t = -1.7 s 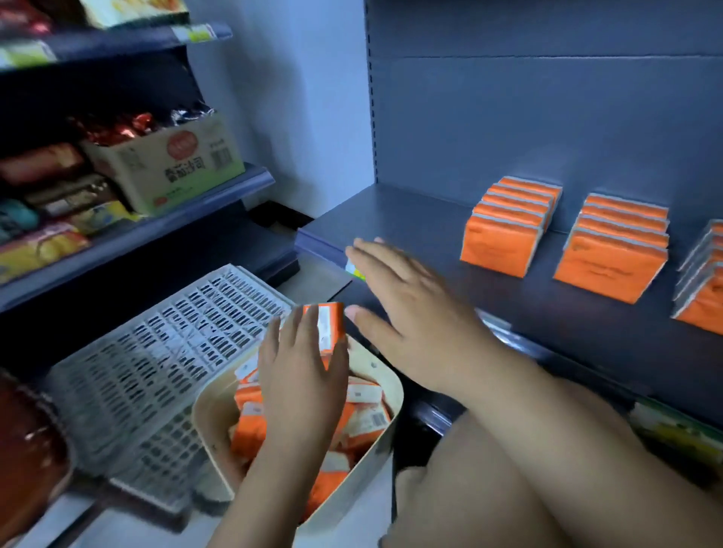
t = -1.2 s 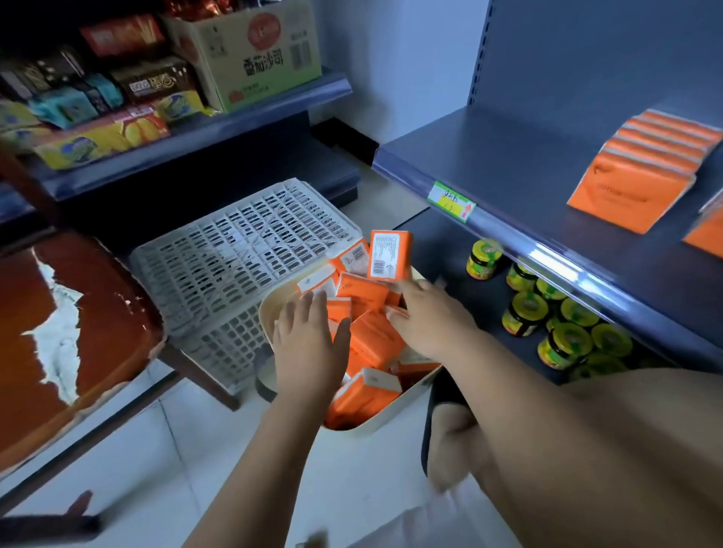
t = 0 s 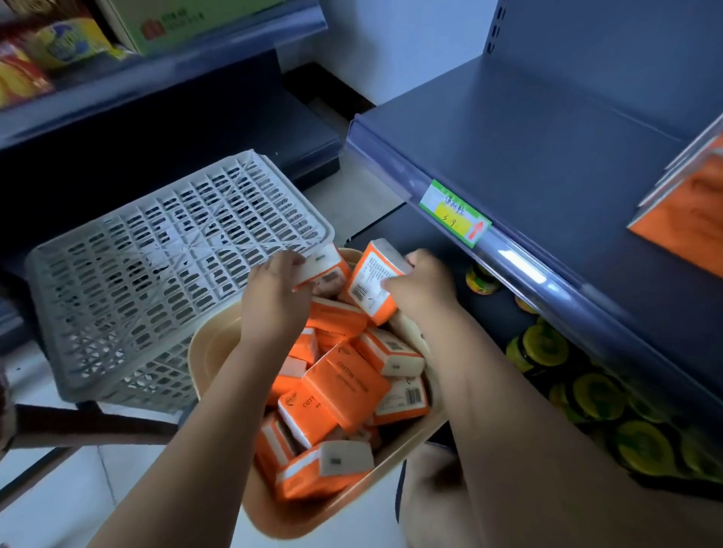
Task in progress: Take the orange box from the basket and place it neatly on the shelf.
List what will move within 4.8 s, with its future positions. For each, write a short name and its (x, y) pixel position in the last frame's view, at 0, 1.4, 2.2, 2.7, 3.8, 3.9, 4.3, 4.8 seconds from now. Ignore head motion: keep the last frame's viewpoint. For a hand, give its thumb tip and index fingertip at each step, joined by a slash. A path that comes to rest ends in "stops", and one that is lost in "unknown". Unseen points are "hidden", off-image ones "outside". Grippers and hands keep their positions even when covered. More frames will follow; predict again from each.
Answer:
orange tissue pack: (375, 280) outside hidden outside outside outside outside outside
orange tissue pack: (322, 271) outside outside outside outside outside outside outside
left hand: (305, 289)/(300, 266) outside outside outside outside outside outside outside
right hand: (387, 282)/(398, 270) outside unknown

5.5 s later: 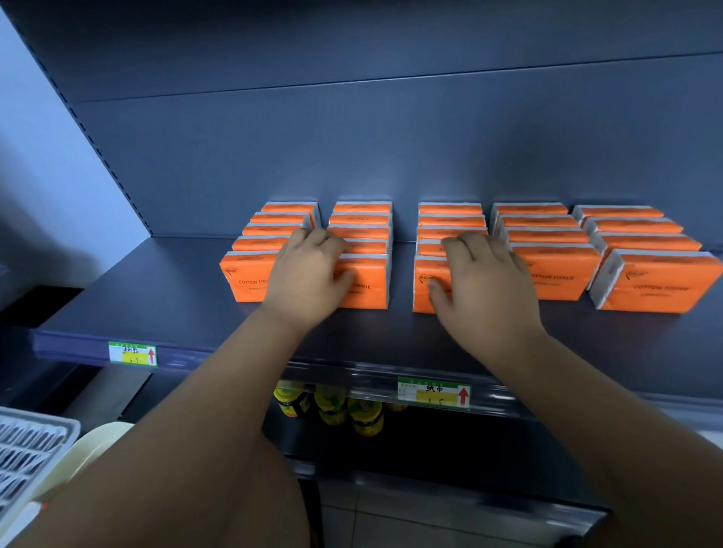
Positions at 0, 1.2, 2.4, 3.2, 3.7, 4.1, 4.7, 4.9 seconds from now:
orange tissue pack: hidden outside outside (49, 442) (262, 309) (474, 237) (604, 273) (605, 287)
orange tissue pack: hidden outside (107, 536) (143, 362) (379, 279) (542, 288) (680, 295) (674, 302)
left hand: (347, 272)/(341, 252) outside outside (8, 407)/(38, 416) (251, 276)/(276, 273) (459, 234)/(442, 219) (572, 285)/(596, 252) (569, 293)/(593, 263)
right hand: (440, 282)/(452, 251) outside/(11, 487) (115, 547)/(140, 502) (155, 374)/(179, 358) (389, 292)/(401, 273) (567, 311)/(582, 285) outside outside

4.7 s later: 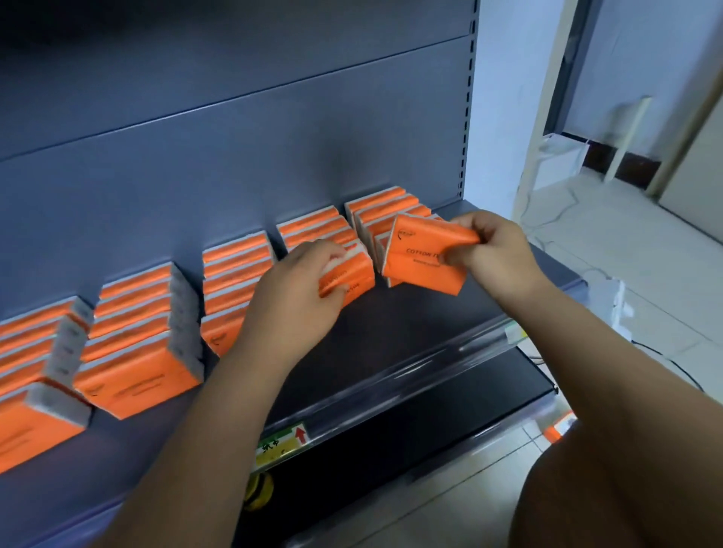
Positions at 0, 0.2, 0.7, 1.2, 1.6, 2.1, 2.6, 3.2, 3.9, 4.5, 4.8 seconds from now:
orange tissue pack: (345, 277) (357, 284) (355, 289) (354, 287) (355, 286) (356, 284) (344, 291) stops
orange tissue pack: (429, 254) (431, 259) (431, 264) (424, 265) (422, 266) (416, 268) (410, 274) stops
left hand: (340, 289)/(344, 254) (347, 294)/(351, 260) (344, 294)/(351, 265) (333, 295)/(348, 260) (338, 289)/(341, 251) (349, 287)/(341, 252) (278, 294)/(251, 261) outside outside outside outside
right hand: (446, 260)/(444, 238) (447, 263)/(443, 240) (463, 262)/(441, 236) (452, 265)/(435, 233) (444, 267)/(432, 233) (427, 266)/(413, 239) (316, 285)/(318, 253) outside outside outside outside

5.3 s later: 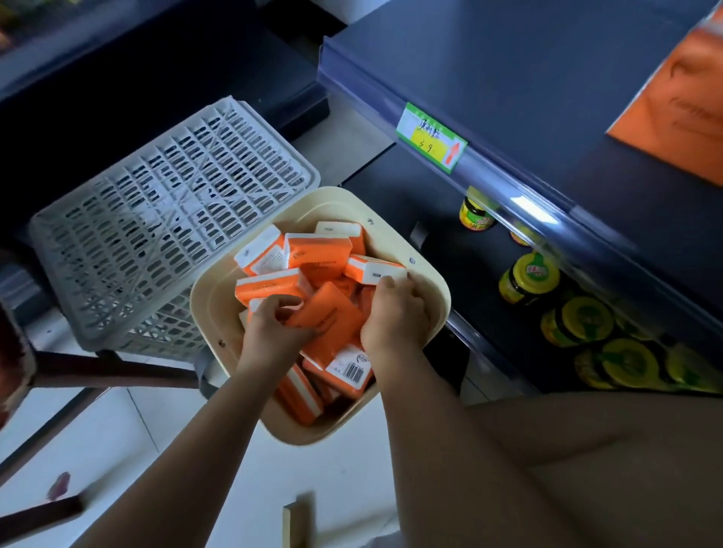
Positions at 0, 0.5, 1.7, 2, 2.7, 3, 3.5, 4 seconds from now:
orange tissue pack: (328, 322) (320, 230) hidden hidden hidden outside outside outside
orange tissue pack: (368, 301) (394, 243) outside hidden hidden hidden hidden hidden
left hand: (317, 327)/(299, 302) (306, 245)/(296, 242) unknown
right hand: (376, 312)/(390, 284) (413, 232)/(417, 238) unknown

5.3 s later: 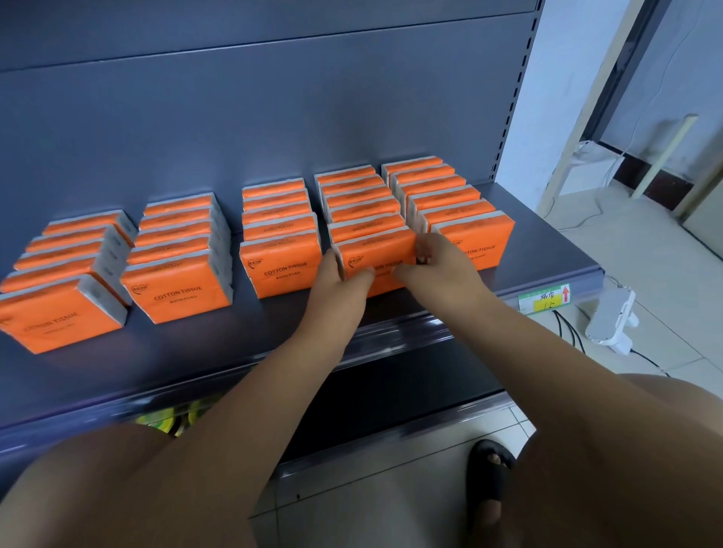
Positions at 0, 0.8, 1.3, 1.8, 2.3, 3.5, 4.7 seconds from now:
orange tissue pack: (376, 261) (377, 259) (376, 256) (377, 257) (335, 271) stops
left hand: (371, 263)/(368, 241) (364, 278)/(369, 253) (367, 273)/(357, 242) (365, 282)/(356, 252) (323, 273)/(305, 244) outside outside
right hand: (400, 266)/(401, 262) (401, 269)/(401, 256) (396, 266)/(401, 245) (405, 267)/(412, 250) (356, 265)/(370, 225) outside outside

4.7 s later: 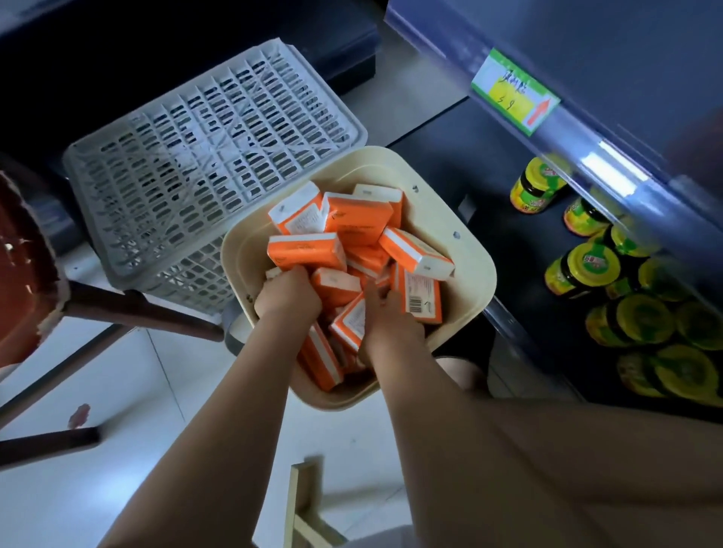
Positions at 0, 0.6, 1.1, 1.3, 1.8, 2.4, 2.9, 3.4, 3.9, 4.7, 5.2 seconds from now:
orange tissue pack: (334, 287) (328, 262) (367, 195) (412, 160) outside outside outside outside outside outside outside
orange tissue pack: (354, 322) (364, 292) (492, 134) (609, 105) hidden hidden hidden outside hidden hidden hidden
left hand: (307, 291)/(304, 278) (316, 269)/(314, 256) (331, 194)/(350, 188) (373, 193)/(387, 137) outside outside outside outside outside outside outside
right hand: (364, 348)/(372, 278) (357, 279)/(360, 287) (482, 160)/(479, 136) (554, 160)/(560, 92) unknown

